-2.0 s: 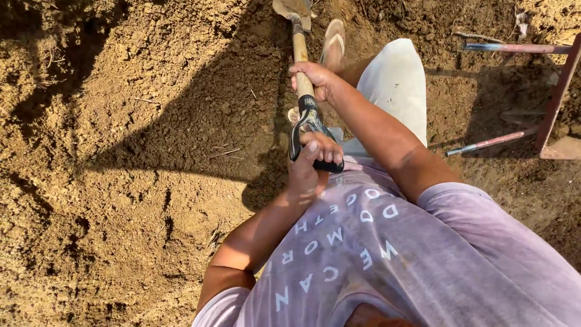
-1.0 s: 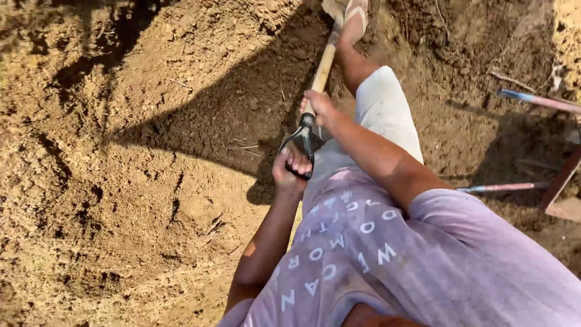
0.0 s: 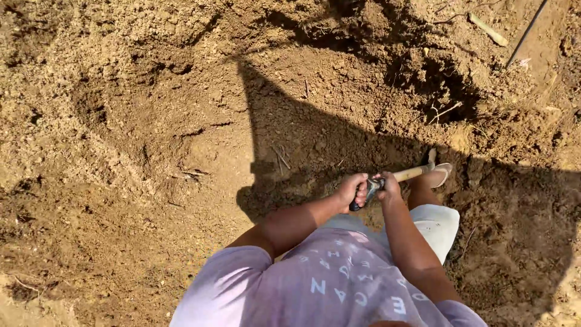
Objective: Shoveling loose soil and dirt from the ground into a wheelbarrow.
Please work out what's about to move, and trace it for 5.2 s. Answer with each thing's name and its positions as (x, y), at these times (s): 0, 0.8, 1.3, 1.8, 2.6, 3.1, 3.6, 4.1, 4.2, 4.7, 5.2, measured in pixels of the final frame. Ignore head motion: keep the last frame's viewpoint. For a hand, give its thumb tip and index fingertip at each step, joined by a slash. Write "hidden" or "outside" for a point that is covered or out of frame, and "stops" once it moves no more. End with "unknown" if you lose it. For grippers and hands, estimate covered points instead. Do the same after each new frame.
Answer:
wooden-shafted shovel with black D-grip: (398, 177) (403, 179) (387, 170) (377, 176) (344, 227) (387, 292) outside (397, 313) (392, 299) (358, 243) (372, 246)
left hand: (366, 176)/(360, 188) (367, 172)/(368, 186) (327, 160)/(329, 174) (307, 167)/(313, 177) (254, 206)/(259, 220) (340, 210)/(335, 225) outside outside (358, 317)/(344, 323) (297, 234)/(288, 244) (323, 247)/(314, 256)
right hand: (383, 171)/(379, 175) (380, 173)/(375, 178) (356, 166)/(352, 172) (397, 167)/(393, 171) (370, 218)/(373, 224) (407, 298)/(404, 301) outside (397, 281)/(394, 280) (391, 264)/(387, 264) (338, 220)/(335, 221) (352, 222)/(349, 224)

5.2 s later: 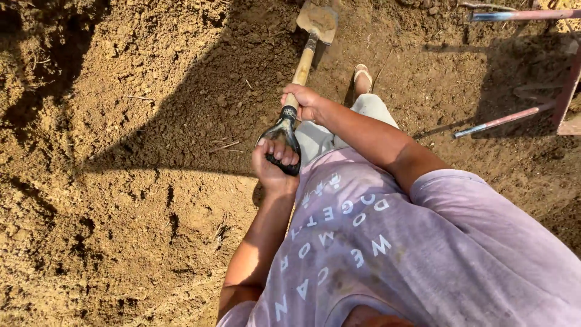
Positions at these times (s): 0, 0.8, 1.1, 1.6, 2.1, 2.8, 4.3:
wooden-shafted shovel with black D-grip: (299, 80) (315, 74) (312, 70) (312, 47) (303, 45) (301, 63) (299, 80)
left hand: (262, 141)/(269, 152) (293, 79)/(307, 91) (282, 77)/(292, 85) (291, 91)/(302, 101) (286, 99)/(298, 111) (277, 126)/(289, 134) (264, 152)/(276, 149)
right hand: (283, 88)/(285, 92) (318, 26)/(305, 32) (315, 39)/(319, 41) (306, 54)/(310, 58) (303, 67)/(307, 71) (296, 84)/(298, 89) (296, 73)/(300, 86)

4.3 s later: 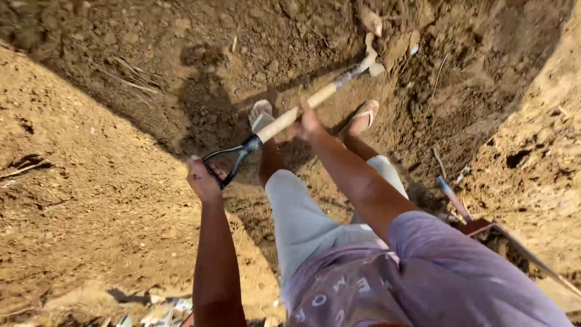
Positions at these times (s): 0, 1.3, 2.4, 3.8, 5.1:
wooden-shafted shovel with black D-grip: (300, 111) (300, 181) (405, 268) (368, 217) (344, 234)
left hand: (190, 154)/(208, 160) (114, 209)/(128, 223) (415, 277)/(397, 283) outside outside
right hand: (302, 96)/(291, 106) (334, 151)/(330, 154) (403, 238)/(396, 238) (319, 188)/(317, 181) (309, 196)/(303, 201)

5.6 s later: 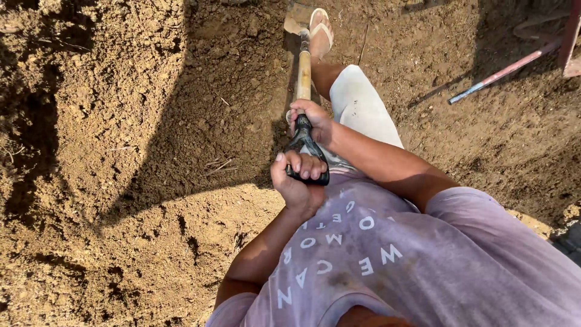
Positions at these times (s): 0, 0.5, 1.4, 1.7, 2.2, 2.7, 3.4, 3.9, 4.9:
wooden-shafted shovel with black D-grip: (304, 86) (284, 101) (287, 79) (295, 74) (276, 77) (295, 100) (528, 14) (401, 71) (254, 163)
left hand: (279, 156)/(294, 172) (243, 171)/(258, 178) (257, 144)/(272, 151) (273, 146)/(285, 151) (225, 157)/(234, 155) (251, 174)/(252, 179) (392, 46)/(385, 55) (327, 89)/(320, 96) (255, 273)/(269, 275)
right hand: (291, 106)/(293, 110) (269, 118)/(269, 120) (276, 97)/(276, 101) (287, 100)/(291, 99) (290, 42)/(284, 51) (298, 67)/(298, 70) outside (409, 51)/(405, 52) (240, 148)/(244, 144)

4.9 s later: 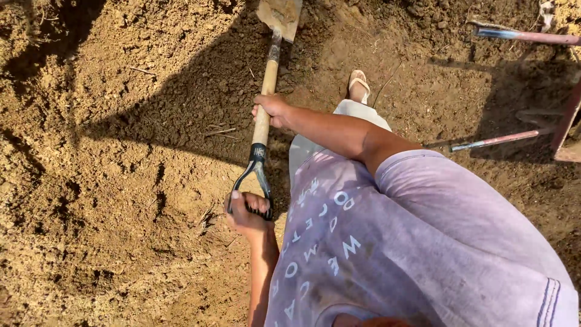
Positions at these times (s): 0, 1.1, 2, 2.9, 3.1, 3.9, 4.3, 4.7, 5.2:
wooden-shafted shovel with black D-grip: (265, 105) (265, 59) (239, 31) (236, 51) (230, 29) (239, 39) outside (242, 17) (242, 5)
left hand: (230, 198)/(243, 210) (227, 136)/(244, 147) (177, 82)/(203, 101) (190, 97)/(215, 111) (193, 92)/(217, 108) (209, 98)/(224, 109) (206, 60)/(224, 72) (209, 75)/(225, 83) (212, 53)/(228, 66)
right hand: (254, 100)/(258, 100) (252, 63)/(260, 67) (240, 12)/(243, 21) (238, 46)/(236, 59) (234, 46)/(239, 56) (240, 64)/(243, 71) (240, 43)/(243, 46) (234, 44)/(236, 50) (235, 40)/(241, 61)

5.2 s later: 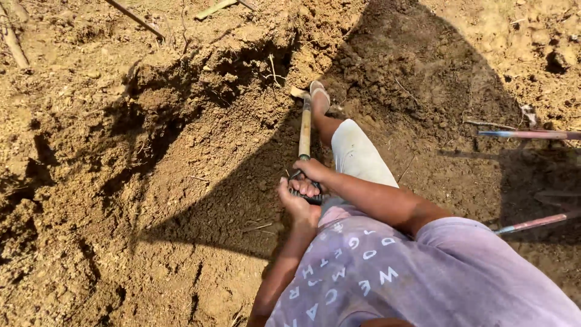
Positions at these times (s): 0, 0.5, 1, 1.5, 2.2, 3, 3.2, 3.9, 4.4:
wooden-shafted shovel with black D-grip: (305, 144) (298, 141) (297, 137) (283, 136) (289, 159) (322, 187) (332, 214) (399, 210) (541, 207)
left hand: (281, 179)/(295, 189) (265, 187)/(281, 194) (273, 171)/(287, 179) (254, 173)/(270, 178) (254, 230)/(268, 229) (287, 274)/(302, 269) (285, 305)/(303, 301) (319, 238)/(333, 246) (535, 181)/(526, 197)
right hand: (295, 165)/(300, 181) (284, 168)/(289, 176) (287, 157)/(291, 173) (273, 156)/(277, 168) (285, 178)/(288, 180) (324, 159)/(325, 163) (332, 178)/(333, 182) (409, 189)/(407, 190) (531, 200)/(525, 198)

